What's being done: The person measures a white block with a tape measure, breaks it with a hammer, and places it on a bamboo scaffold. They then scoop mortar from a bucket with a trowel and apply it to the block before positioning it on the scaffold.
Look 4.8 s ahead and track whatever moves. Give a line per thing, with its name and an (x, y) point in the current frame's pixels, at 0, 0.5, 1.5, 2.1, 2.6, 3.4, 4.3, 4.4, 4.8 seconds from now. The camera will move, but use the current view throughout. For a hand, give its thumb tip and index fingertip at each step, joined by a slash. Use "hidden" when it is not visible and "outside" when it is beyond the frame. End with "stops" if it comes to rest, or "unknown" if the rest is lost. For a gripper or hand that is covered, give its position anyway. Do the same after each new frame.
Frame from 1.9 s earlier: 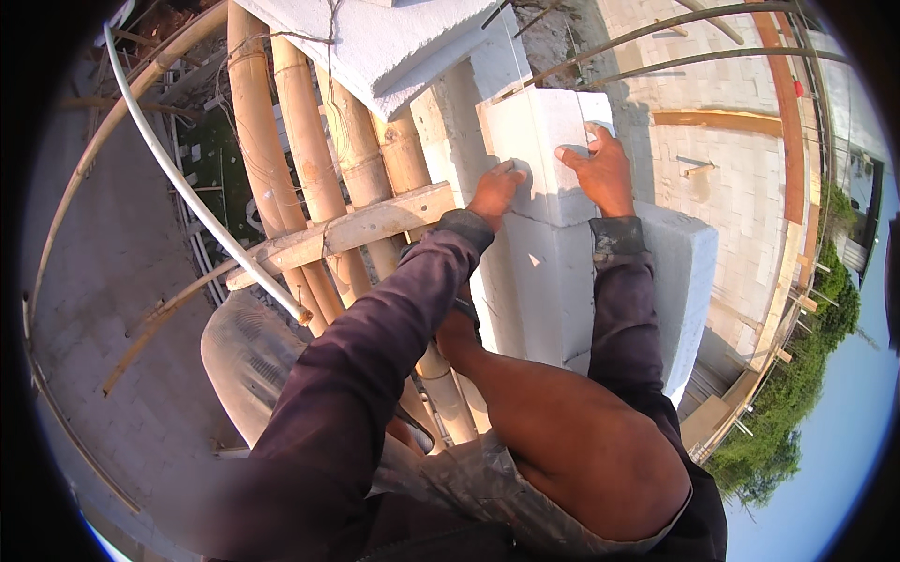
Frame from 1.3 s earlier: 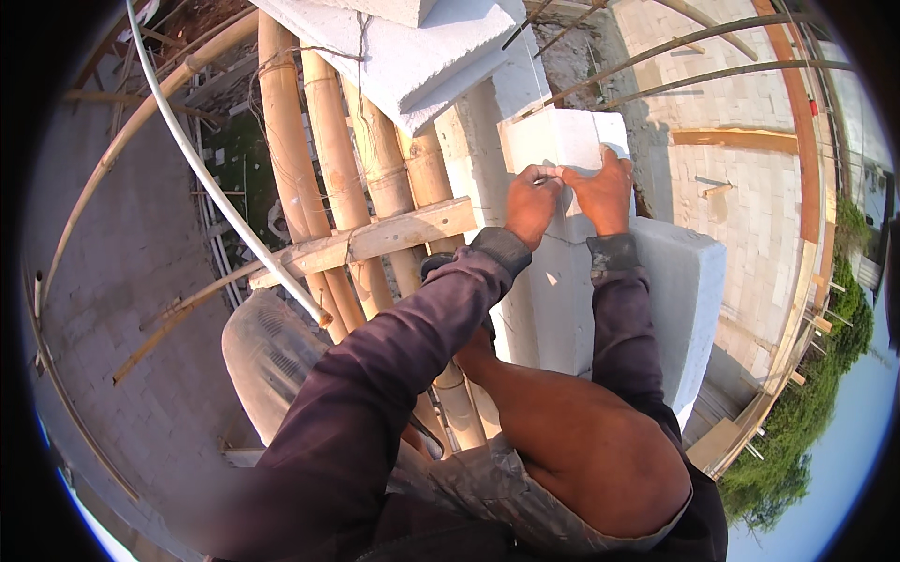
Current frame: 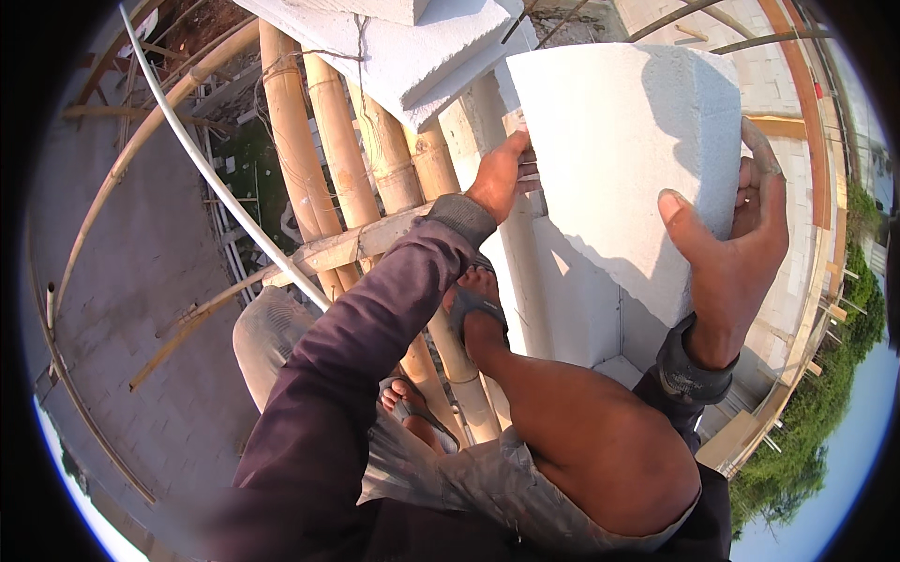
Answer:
white aerated concrete block: (626, 169) (407, 159) (385, 174) (396, 162) (435, 177) (433, 209) (410, 256) (421, 258) (427, 265)
wooden-handled hammer: hidden hidden (646, 510) (714, 544) (676, 137) (538, 214) (519, 192) (506, 187) (491, 192)
left hand: (541, 149)/(539, 144) (347, 201)/(302, 123) (325, 204)/(357, 132) (332, 230)/(345, 116) (365, 179)/(391, 74) (361, 316)/(337, 259) (348, 246)/(335, 226) (359, 250)/(347, 227) (374, 258)/(343, 233)
right hand: (672, 198)/(731, 127) (534, 195)/(498, 177) (689, 494)/(677, 503) (724, 537)/(716, 541) (606, 188)/(631, 131) (518, 220)/(511, 188) (521, 230)/(524, 224) (508, 226)/(518, 217) (497, 239)/(511, 208)

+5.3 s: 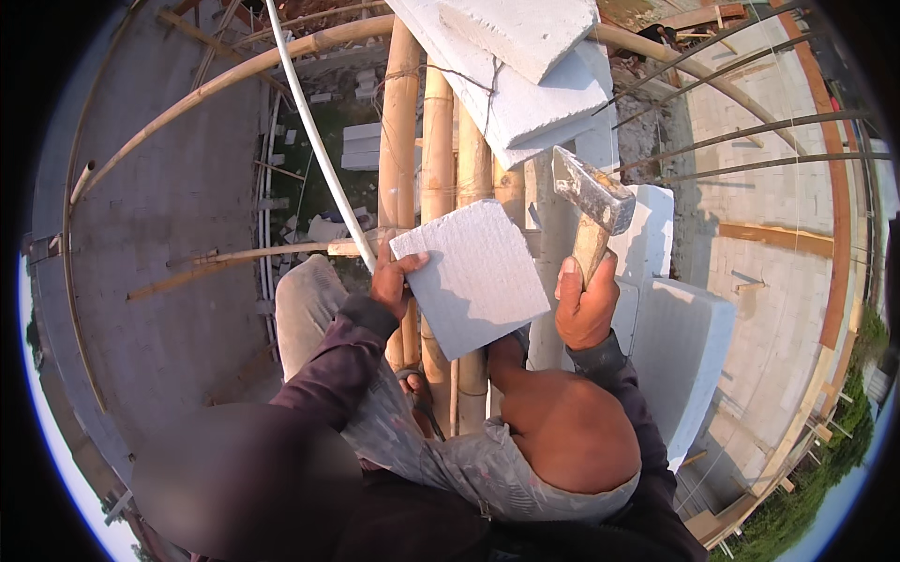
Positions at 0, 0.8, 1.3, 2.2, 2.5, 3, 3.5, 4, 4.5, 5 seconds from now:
white aerated concrete block: (471, 277) (460, 255) (449, 242) (450, 245) (450, 245) (449, 236) stops
wooden-handled hammer: (592, 225) (545, 237) (583, 241) (556, 237) (532, 234) (589, 250) (577, 269) (542, 270) (574, 269) (534, 254)
left hand: (423, 259)/(401, 231) (414, 230)/(387, 209) (400, 215)/(382, 195) (401, 224)/(389, 205) (400, 223)/(391, 205) (397, 213)/(382, 195) stops
right hand: (560, 265)/(573, 253) (543, 275)/(562, 258) (570, 281)/(580, 278) (546, 283)/(563, 268) (532, 268)/(550, 251) (569, 290)/(579, 281) (549, 297)/(562, 286) (544, 307)/(560, 298) (551, 308)/(569, 295) (538, 285)/(554, 276)

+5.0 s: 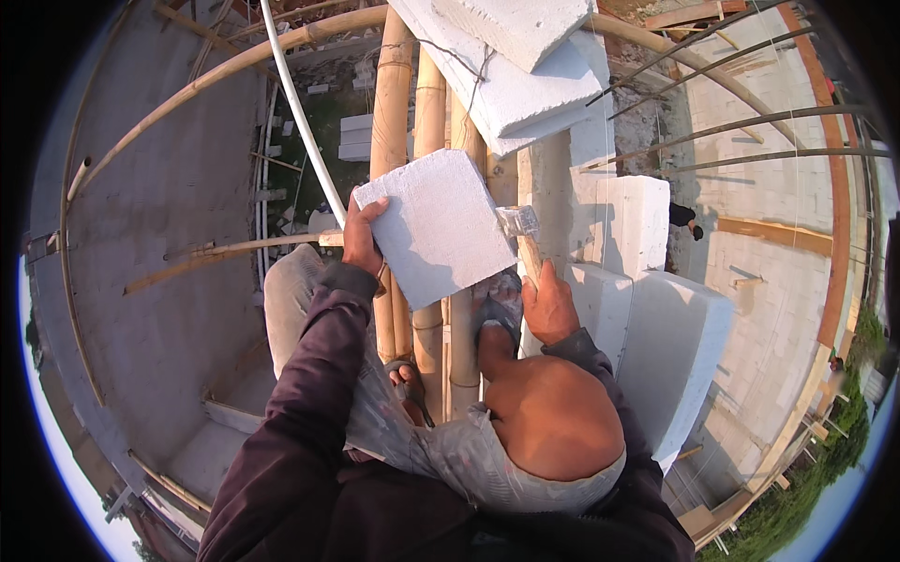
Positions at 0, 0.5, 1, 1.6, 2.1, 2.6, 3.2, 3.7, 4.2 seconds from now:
white aerated concrete block: (436, 226) (436, 226) (434, 223) (425, 203) (420, 225) (419, 226) (433, 228) stops
wooden-handled hammer: (526, 244) (537, 225) (538, 254) (538, 226) (636, 150) (685, 143) (533, 190) (536, 182) (606, 148)
left hand: (385, 204)/(378, 187) (379, 192)/(382, 188) (375, 186)/(383, 186) (387, 247)/(353, 183) (394, 293)/(355, 231) (394, 291)/(357, 236) (410, 272)/(393, 213) stops
right hand: (529, 276)/(546, 266) (534, 265)/(550, 257) (533, 288)/(544, 287) (536, 267)/(543, 266) (593, 237)/(609, 208) (600, 221)/(615, 207) (546, 243)/(559, 238) (547, 242)/(564, 228) (587, 233)/(608, 217)

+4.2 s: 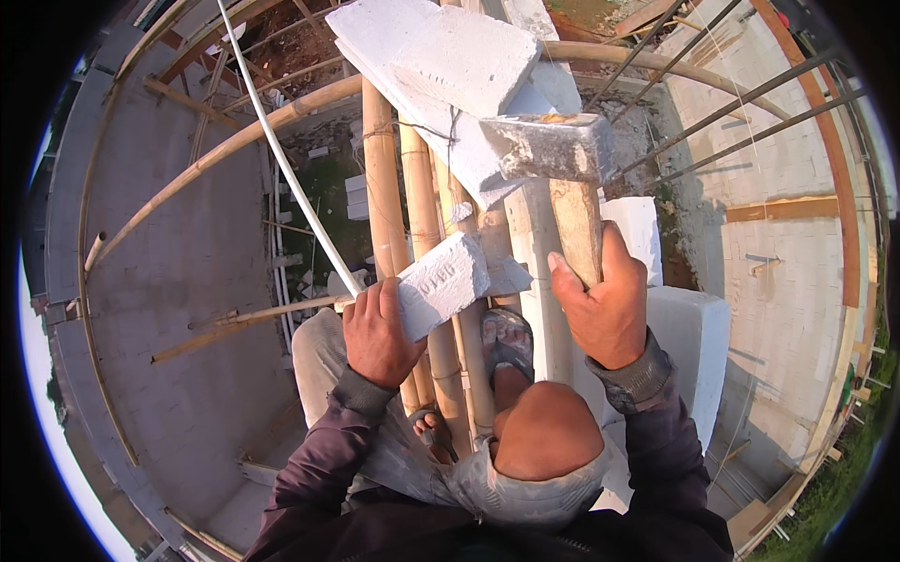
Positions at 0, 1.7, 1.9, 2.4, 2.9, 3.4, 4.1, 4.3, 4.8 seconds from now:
white aerated concrete block: (433, 288) (433, 292) (435, 286) (427, 301) (454, 319) (441, 299) (442, 300) (446, 303) (453, 316)
wooden-handled hammer: (567, 190) (521, 271) (582, 235) (514, 273) (524, 284) (536, 279) (531, 283) (513, 271) (515, 277)
left hand: (417, 327)/(393, 278) (414, 335)/(395, 284) (414, 330)/(392, 280) (377, 300)/(390, 292) (412, 337)/(429, 329) (421, 325)/(409, 313) (426, 328)/(410, 315) (429, 333)/(415, 317) (440, 345)/(421, 323)
right hand: (561, 274)/(581, 253) (549, 299)/(564, 285) (555, 297)/(570, 282) (513, 318)/(518, 310) (529, 336)/(527, 320) (544, 318)/(554, 316) (532, 318)/(546, 307) (529, 308)/(544, 301) (529, 319)/(543, 305)

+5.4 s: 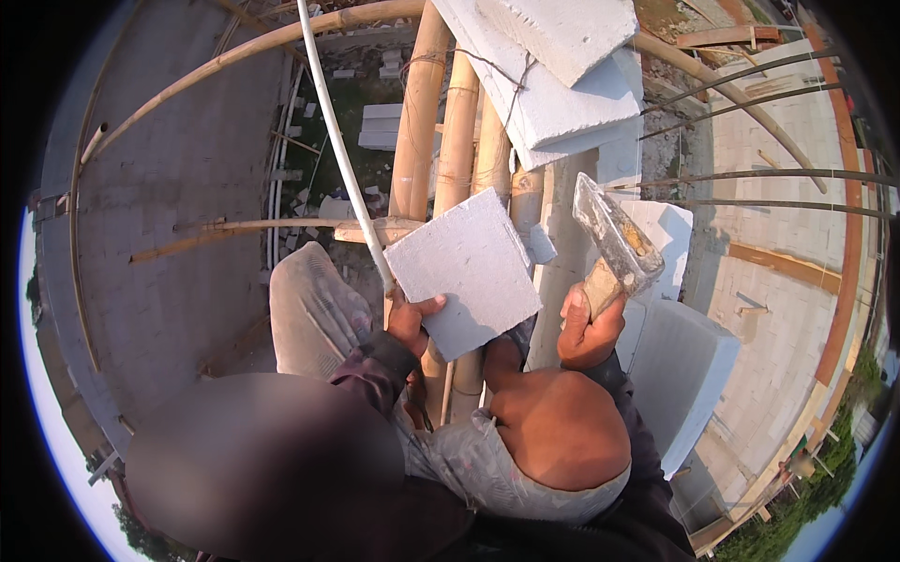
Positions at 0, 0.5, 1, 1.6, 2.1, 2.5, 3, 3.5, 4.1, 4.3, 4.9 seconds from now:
white aerated concrete block: (463, 274) (461, 274) (460, 273) (461, 273) (469, 236) (467, 166) (446, 183) (448, 186) (459, 178) (455, 168) (450, 168)
wooden-handled hammer: (613, 260) (622, 239) (578, 200) (546, 270) (590, 238) (576, 198) (590, 177) (599, 143) (535, 206) (547, 206) (557, 151)
left hand: (440, 303)/(426, 277) (435, 297)/(427, 276) (439, 293)/(429, 277) (431, 283)/(434, 278) (444, 275)/(417, 224) (436, 213)/(403, 149) (405, 225)/(381, 155) (409, 229)/(384, 164) (423, 205)/(421, 136) (419, 196)/(419, 133) (423, 199)/(412, 144)
right hand: (561, 297)/(577, 283) (593, 284)/(594, 277) (557, 258)/(569, 257) (553, 305)/(566, 304) (575, 270)/(573, 277) (563, 242)/(564, 252) (581, 246)/(588, 249) (584, 239)/(601, 228) (527, 265)/(543, 258) (538, 259)/(551, 254) (553, 230)/(576, 205)

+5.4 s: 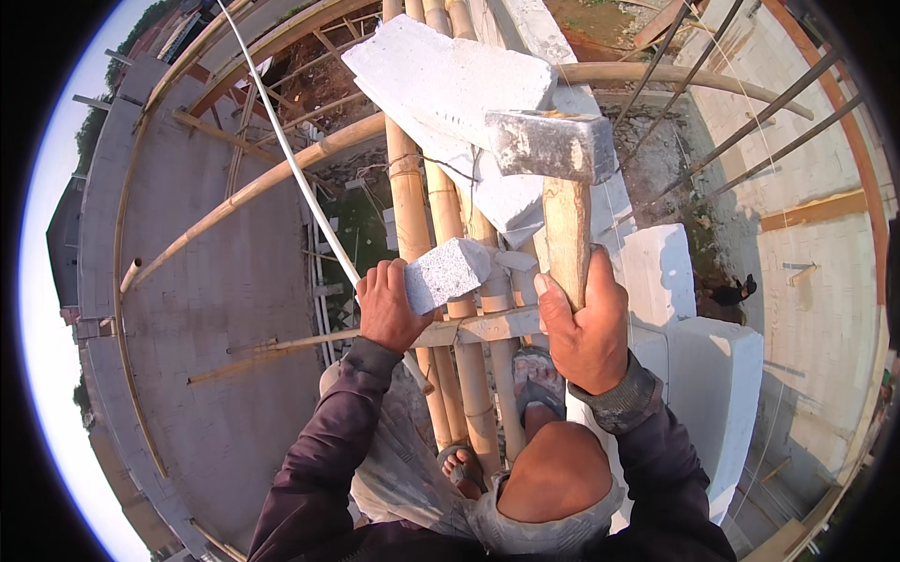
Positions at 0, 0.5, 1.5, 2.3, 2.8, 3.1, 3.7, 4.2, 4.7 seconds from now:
white aerated concrete block: (442, 274) (443, 275) (438, 274) (442, 277) (443, 293) (444, 298) (433, 269) stops
wooden-handled hammer: (561, 190) (690, 220) (507, 268) (500, 258) (505, 269) (510, 260) (495, 256) (522, 266) (495, 261)
left hand: (431, 309)/(406, 265) (430, 309)/(406, 266) (426, 307)/(401, 266) (425, 312)/(400, 269) (432, 331)/(408, 290) (438, 338)/(411, 298) (414, 302)/(391, 256) stops
right hand: (548, 299)/(566, 276) (556, 292)/(572, 273) (509, 316)/(527, 299) (504, 301)/(521, 287) (512, 311)/(525, 296) (510, 303)/(524, 291) (505, 312)/(519, 293) (510, 320)/(524, 302) (500, 302)/(510, 286)

